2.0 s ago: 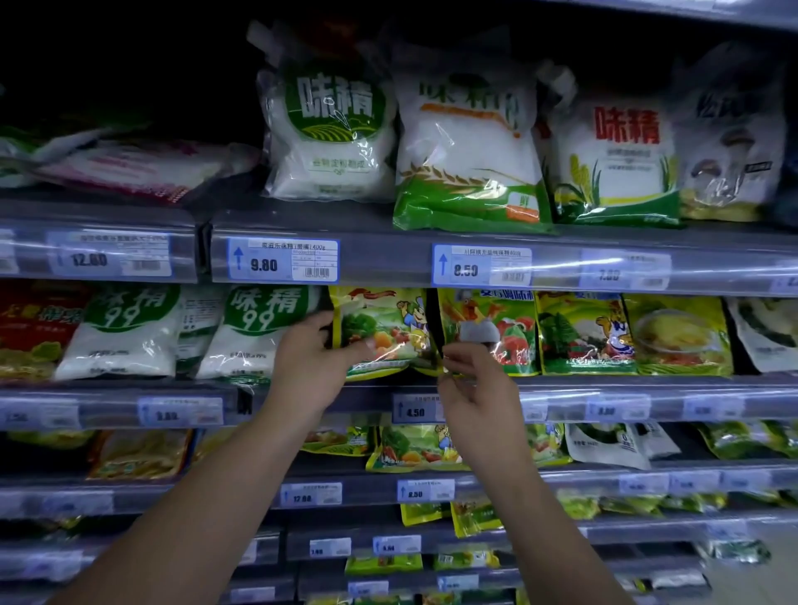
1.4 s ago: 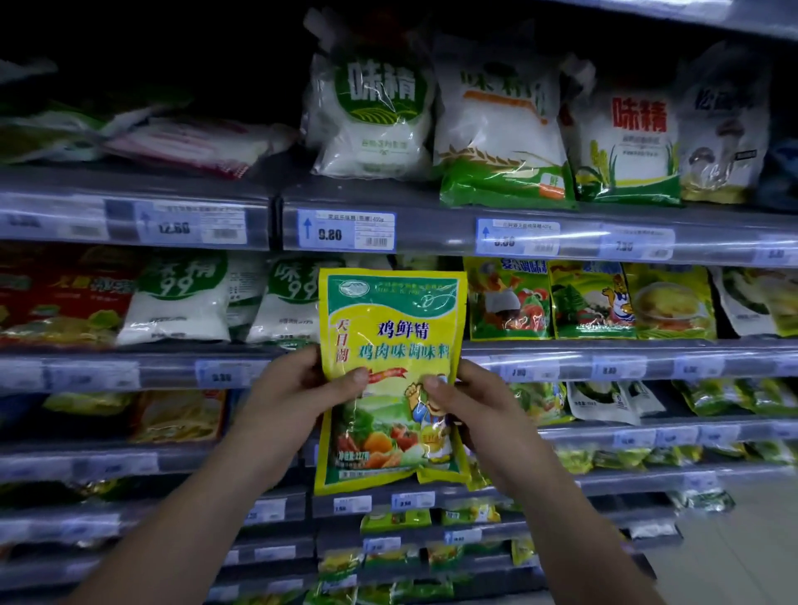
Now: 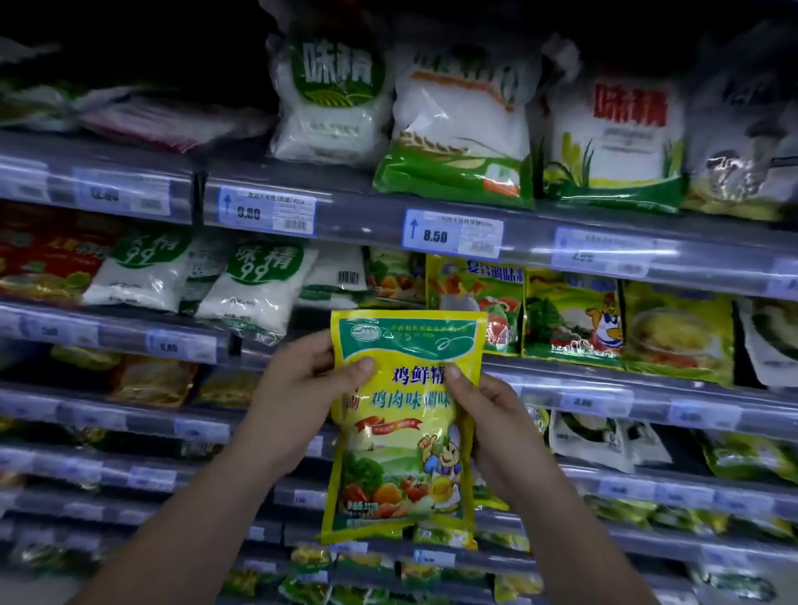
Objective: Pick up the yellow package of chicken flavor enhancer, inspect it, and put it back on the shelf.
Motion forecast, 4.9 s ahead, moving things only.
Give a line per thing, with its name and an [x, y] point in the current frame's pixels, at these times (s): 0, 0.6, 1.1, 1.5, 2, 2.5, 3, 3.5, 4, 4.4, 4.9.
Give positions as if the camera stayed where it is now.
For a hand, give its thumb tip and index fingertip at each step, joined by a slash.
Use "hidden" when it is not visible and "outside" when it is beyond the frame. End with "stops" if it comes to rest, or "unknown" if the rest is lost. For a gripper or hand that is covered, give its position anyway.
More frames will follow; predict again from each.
flat yellow chicken seasoning packet with green top: [403, 424] [447, 440] [399, 412] [370, 350] [347, 317] [340, 281] [351, 283] stops
yellow spouted seasoning pouch with red logo: [476, 293] [476, 293] [476, 293] [476, 293] [476, 293] [476, 293] [476, 293] [476, 293] [475, 300] [494, 315] [509, 376]
left hand: [366, 361]/[378, 340] [374, 356]/[401, 363] [327, 326]/[340, 334] [309, 330]/[316, 340] [297, 362]/[311, 342] [314, 311]/[295, 282] [333, 315]/[317, 284] [379, 317]/[383, 291] [479, 319]/[460, 304] [490, 344]/[470, 324] [486, 398]/[485, 365]
right hand: [448, 369]/[432, 393] [501, 370]/[461, 369] [433, 427]/[439, 418] [413, 374]/[401, 370] [379, 371]/[381, 349] [367, 318]/[387, 293] [375, 332]/[377, 300] [511, 338]/[498, 321] [522, 368]/[512, 335] [540, 331]/[540, 339] [566, 403]/[526, 392]

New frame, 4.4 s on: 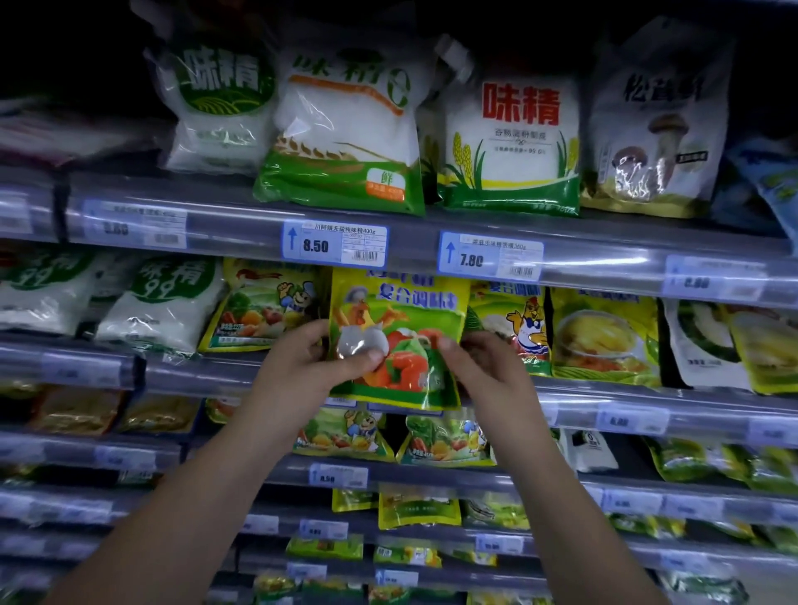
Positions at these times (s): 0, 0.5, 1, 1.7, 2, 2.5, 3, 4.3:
yellow spouted seasoning pouch with red logo: [397, 324] [408, 389] [398, 432] [376, 449] [374, 453] [361, 454] [363, 433] [370, 305]
left hand: [385, 356]/[372, 334] [377, 414]/[384, 377] [364, 369]/[371, 362] [335, 381]/[359, 383] [351, 368]/[354, 377] [343, 361]/[350, 378] [334, 351]/[340, 361] [349, 336]/[333, 314]
right hand: [439, 340]/[443, 348] [453, 416]/[429, 404] [430, 441]/[415, 419] [454, 380]/[433, 367] [442, 377]/[418, 385] [420, 413]/[400, 406] [406, 444]/[403, 414] [397, 348]/[420, 311]

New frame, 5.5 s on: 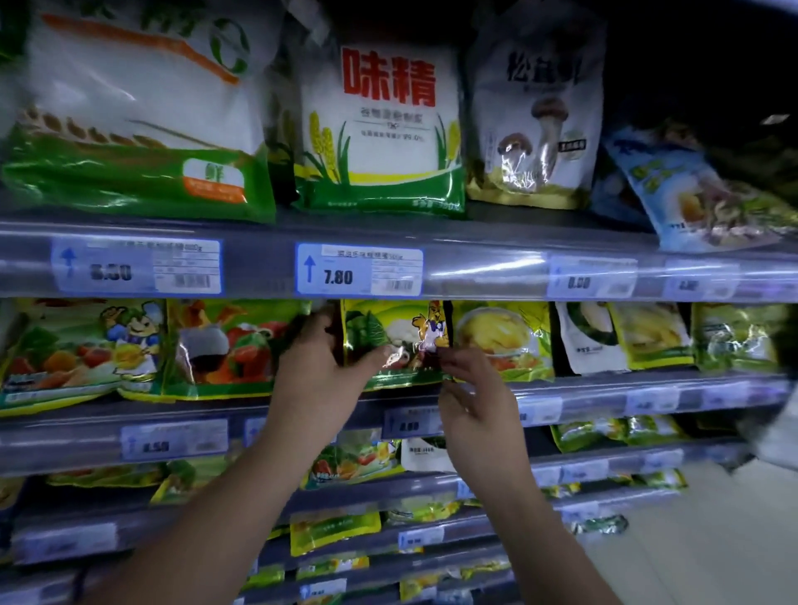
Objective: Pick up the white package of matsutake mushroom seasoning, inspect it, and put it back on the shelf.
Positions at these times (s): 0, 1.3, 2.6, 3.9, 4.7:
yellow and green spouted pouch with cartoon chicken: [393, 337] [574, 454] [450, 496] [395, 335] [387, 332]
left hand: [389, 344]/[349, 321] [516, 477]/[484, 445] [396, 422]/[365, 407] [363, 359]/[313, 340] [351, 358]/[306, 334]
right hand: [448, 387]/[436, 353] [541, 431]/[560, 435] [475, 512]/[449, 459] [417, 366]/[443, 317] [429, 358]/[425, 322]

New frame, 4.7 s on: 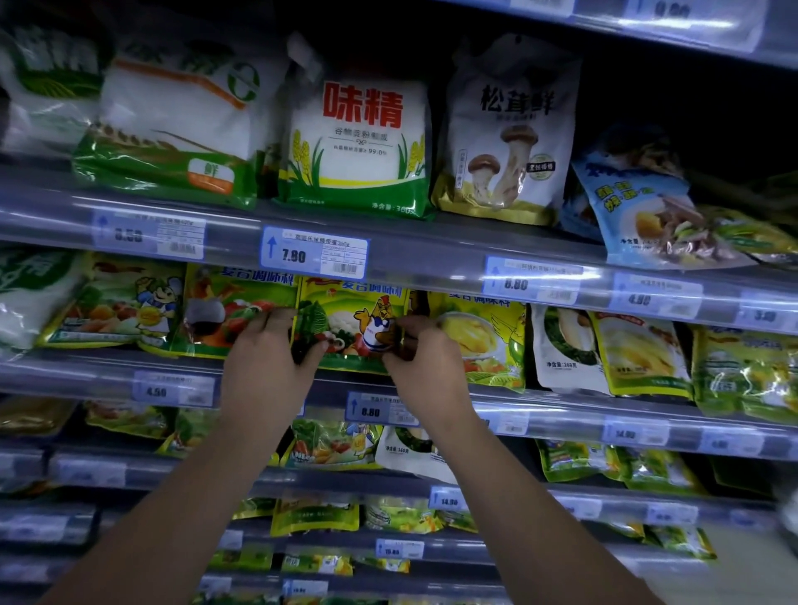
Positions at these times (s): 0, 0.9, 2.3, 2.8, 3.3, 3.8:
yellow spouted pouch with soup bowl and blue lettering: [480, 334] [459, 336] [439, 445] [434, 476] [401, 445] [433, 400]
left hand: [324, 340]/[290, 316] [488, 348]/[462, 337] [392, 395]/[400, 400] [400, 386]/[399, 389] [391, 375]/[376, 368] [387, 360]/[378, 339]
right hand: [394, 350]/[398, 319] [554, 379]/[543, 353] [498, 399]/[506, 414] [502, 409]/[483, 409] [455, 492]/[435, 440] [473, 446]/[460, 416]

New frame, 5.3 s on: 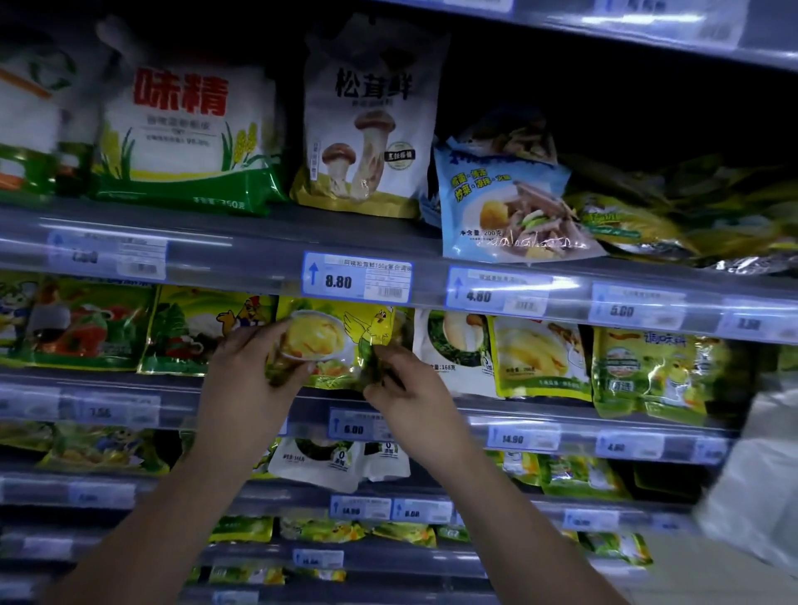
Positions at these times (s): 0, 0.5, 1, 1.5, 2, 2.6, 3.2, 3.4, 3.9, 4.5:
white matsutake mushroom seasoning pouch: [454, 343] [454, 343] [443, 338] [452, 401] [458, 444] [534, 518] [573, 497] [579, 499] [518, 452] [466, 366]
left hand: [310, 369]/[291, 324] [451, 359]/[415, 335] [441, 358]/[425, 340] [449, 445]/[430, 400] [454, 499]/[438, 458] [491, 450]/[501, 429] [508, 404]/[514, 403] [511, 413]/[521, 411] [429, 382]/[440, 379] [439, 421]/[445, 404]
right hand: [371, 384]/[372, 346] [519, 391]/[509, 365] [513, 404]/[501, 368] [483, 420]/[473, 400] [500, 466]/[492, 448] [577, 455]/[546, 447] [600, 413]/[558, 415] [601, 405]/[553, 409] [559, 476]/[532, 449] [511, 431]/[507, 406]

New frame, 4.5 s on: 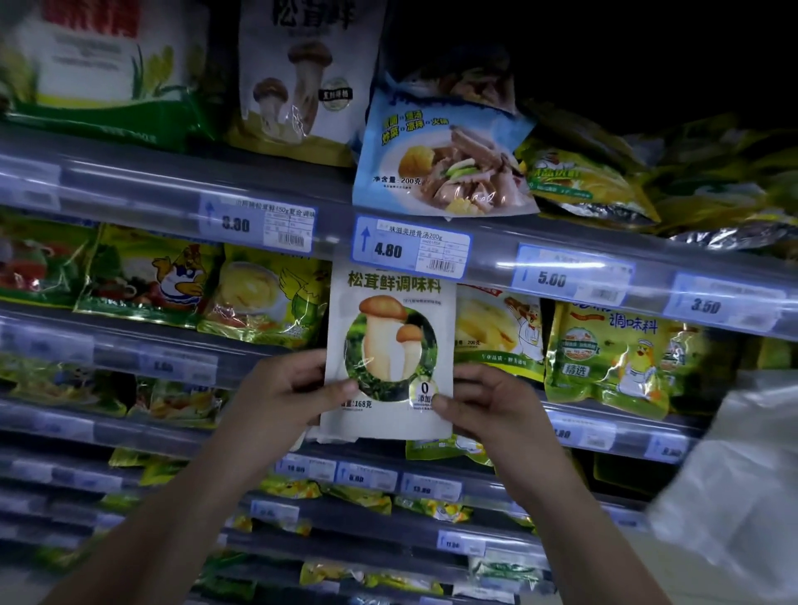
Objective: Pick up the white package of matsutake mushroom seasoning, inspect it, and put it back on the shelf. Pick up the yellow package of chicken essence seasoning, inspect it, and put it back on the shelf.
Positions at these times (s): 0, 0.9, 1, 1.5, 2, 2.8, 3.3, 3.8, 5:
white matsutake mushroom seasoning pouch: [390, 331] [364, 296] stops
yellow spouted pouch with chef and red lettering: [499, 324] [499, 324] [499, 324] [504, 324] [518, 327] [502, 445] [486, 534] [527, 531] [496, 437]
left hand: [355, 385]/[364, 369] [346, 332]/[321, 282] [343, 333]/[320, 291] [512, 345]/[456, 310] [514, 333]/[495, 321] [472, 466]/[466, 434] [436, 453]/[441, 426] [478, 439]/[486, 421] [459, 470]/[443, 444]
right hand: [436, 404]/[438, 378] [411, 354]/[405, 317] [408, 358]/[406, 317] [561, 387]/[555, 351] [568, 406]/[556, 356] [544, 457]/[519, 446] [546, 497]/[520, 461] [591, 437]/[565, 420] [557, 493]/[532, 456]

